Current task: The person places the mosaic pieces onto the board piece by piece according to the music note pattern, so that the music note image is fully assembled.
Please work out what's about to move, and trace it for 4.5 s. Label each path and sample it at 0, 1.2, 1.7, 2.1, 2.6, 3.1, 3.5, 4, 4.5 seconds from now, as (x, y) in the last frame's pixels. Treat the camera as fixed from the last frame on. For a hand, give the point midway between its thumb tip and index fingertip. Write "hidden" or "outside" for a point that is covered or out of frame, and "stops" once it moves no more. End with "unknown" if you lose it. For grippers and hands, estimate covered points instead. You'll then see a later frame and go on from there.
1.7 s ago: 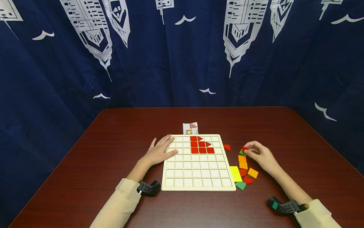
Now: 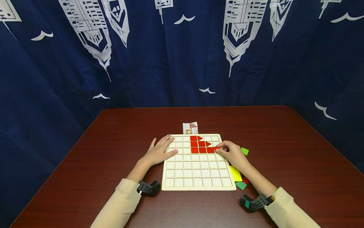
orange square tile: (241, 158) (241, 158) (241, 158) (241, 158) (241, 158) (240, 156) (241, 155) (243, 154) (240, 151)
right hand: (220, 150) (220, 149) (225, 146) (235, 147) (242, 155) (242, 157) (243, 156) (244, 153) (241, 151)

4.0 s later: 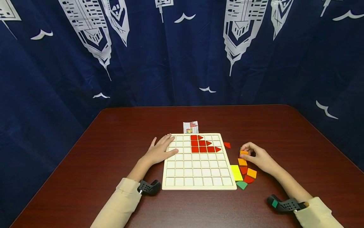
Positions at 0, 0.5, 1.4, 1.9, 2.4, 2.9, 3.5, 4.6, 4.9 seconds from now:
orange square tile: (244, 153) (241, 150) (218, 153) (205, 153) (196, 155) stops
right hand: (245, 153) (241, 150) (220, 151) (206, 151) (199, 154) (198, 155) (199, 159) (217, 159) (228, 155)

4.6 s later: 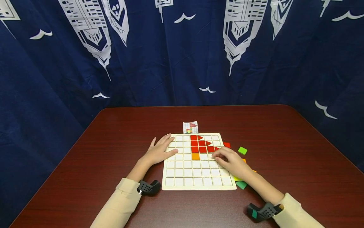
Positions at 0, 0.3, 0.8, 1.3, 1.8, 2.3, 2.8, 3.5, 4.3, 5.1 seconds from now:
light green square tile: (243, 151) (243, 151) (243, 151) (243, 149) (243, 149) (242, 149) (241, 149) (220, 154) (199, 162) (196, 163)
right hand: (217, 159) (228, 156) (243, 150) (245, 149) (246, 149) (244, 149) (243, 147) (222, 153) (199, 163) (197, 166)

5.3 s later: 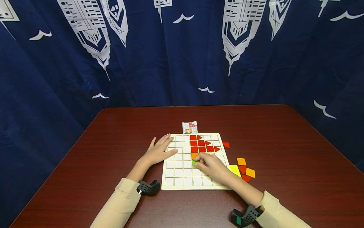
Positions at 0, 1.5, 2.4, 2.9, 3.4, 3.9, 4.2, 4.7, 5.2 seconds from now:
right hand: (198, 165) (200, 164) (214, 169) (234, 161) (247, 157) (246, 160) stops

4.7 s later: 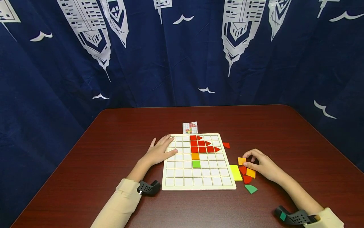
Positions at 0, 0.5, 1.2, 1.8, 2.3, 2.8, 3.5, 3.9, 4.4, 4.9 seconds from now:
orange square tile: (242, 161) (243, 161) (241, 158) (233, 159) (221, 164) (206, 170) (197, 171) stops
dark green quarter-circle tile: (251, 189) (251, 189) (251, 189) (251, 189) (247, 190) (236, 195) hidden hidden hidden (234, 194)
right hand: (247, 161) (248, 160) (245, 157) (236, 158) (225, 163) (210, 169) (202, 170) (201, 171) (201, 172) (203, 174)

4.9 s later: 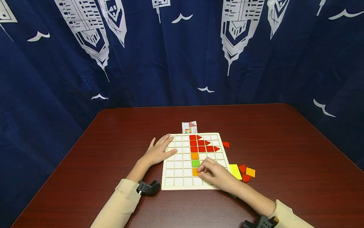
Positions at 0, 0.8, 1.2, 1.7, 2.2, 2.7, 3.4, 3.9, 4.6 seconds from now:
red trapezoid tile: (226, 144) (226, 144) (226, 144) (226, 144) (226, 144) (226, 145) (224, 146) (213, 154) (198, 179)
right hand: (202, 174) (215, 167) (228, 151) (232, 144) (231, 145) (229, 146) (227, 145) (215, 152) (199, 178)

